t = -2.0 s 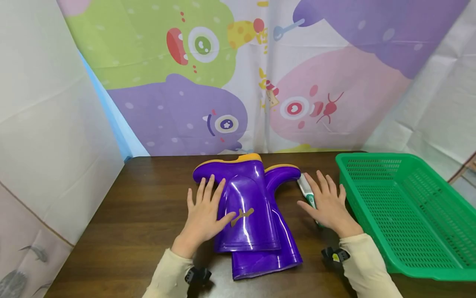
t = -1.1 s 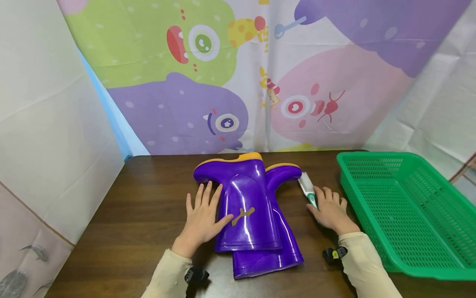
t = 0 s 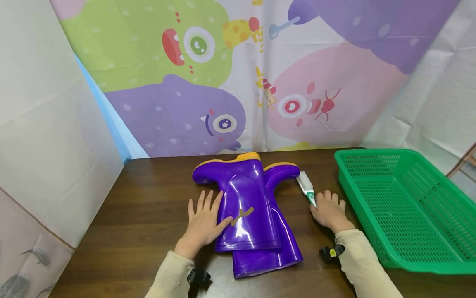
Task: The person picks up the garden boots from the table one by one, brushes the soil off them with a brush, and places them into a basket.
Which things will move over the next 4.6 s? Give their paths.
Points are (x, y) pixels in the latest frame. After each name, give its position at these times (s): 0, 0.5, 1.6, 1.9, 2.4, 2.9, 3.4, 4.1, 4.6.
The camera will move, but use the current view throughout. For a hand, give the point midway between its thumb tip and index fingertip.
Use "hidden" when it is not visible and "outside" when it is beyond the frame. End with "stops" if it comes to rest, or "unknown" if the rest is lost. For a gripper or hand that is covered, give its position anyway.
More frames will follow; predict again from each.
white and green scrub brush: (309, 195) (312, 193) (318, 187) (318, 184) (316, 179) (313, 173) (311, 172) (306, 173) (305, 174)
right hand: (308, 201) (315, 201) (323, 194) (324, 191) (321, 186) (320, 182) (318, 179) (313, 179) (310, 181)

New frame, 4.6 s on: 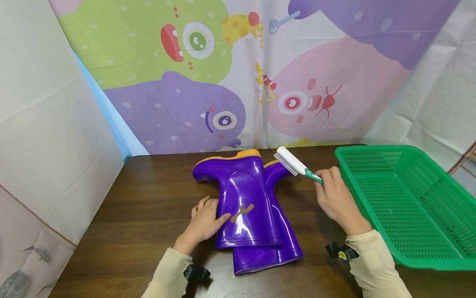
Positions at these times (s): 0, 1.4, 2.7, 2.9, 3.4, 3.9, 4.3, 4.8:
white and green scrub brush: (305, 171) (299, 174) (293, 165) (290, 164) (284, 170) (266, 193) (268, 193) (274, 178)
purple rubber boot with yellow sole: (242, 195) (242, 189) (234, 172) (231, 176) (233, 185) stops
left hand: (223, 204) (220, 192) (215, 160) (210, 164) (212, 173) (214, 174) stops
right hand: (310, 178) (310, 180) (300, 173) (297, 172) (293, 177) (277, 192) (278, 192) (283, 182)

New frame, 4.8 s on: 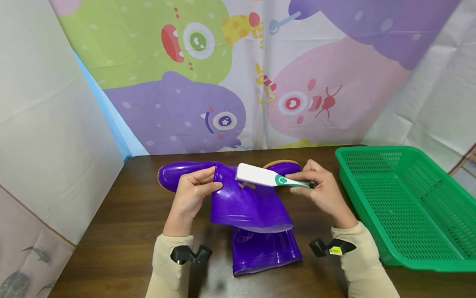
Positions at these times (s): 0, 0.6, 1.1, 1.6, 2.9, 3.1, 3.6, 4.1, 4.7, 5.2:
white and green scrub brush: (274, 179) (283, 173) (267, 199) (269, 190) (294, 180) (298, 178) (300, 171) (277, 182) (285, 185) (298, 186)
right hand: (284, 182) (293, 177) (279, 197) (280, 190) (302, 182) (306, 180) (309, 176) (288, 185) (295, 189) (308, 188)

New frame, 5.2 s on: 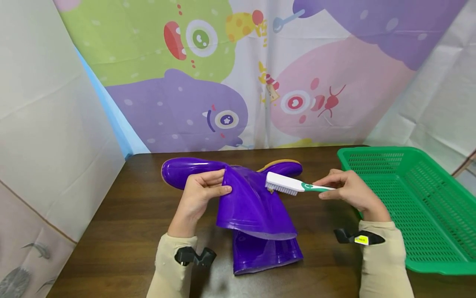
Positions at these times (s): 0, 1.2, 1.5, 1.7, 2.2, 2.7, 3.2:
white and green scrub brush: (300, 186) (329, 168) (323, 171) (319, 172) stops
purple rubber boot with yellow sole: (240, 191) (239, 188) (236, 184) (234, 180) (234, 166) (239, 163) (236, 157)
left hand: (226, 179) (225, 175) (216, 170) (214, 164) (219, 145) (228, 133) (233, 129)
right hand: (310, 188) (339, 175) (334, 178) (329, 178) stops

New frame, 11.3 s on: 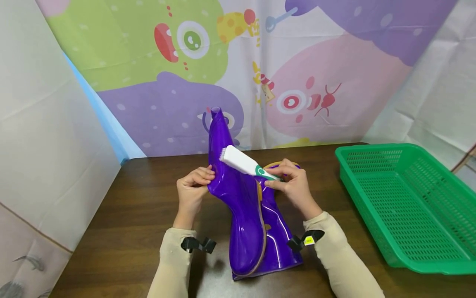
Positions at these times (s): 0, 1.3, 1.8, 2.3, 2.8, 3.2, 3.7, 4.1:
white and green scrub brush: (255, 168) (278, 154) (256, 169) (266, 181) (280, 170) (284, 152) (255, 165) (255, 177)
right hand: (263, 175) (284, 165) (265, 177) (274, 184) (288, 174) (291, 163) (264, 175) (264, 183)

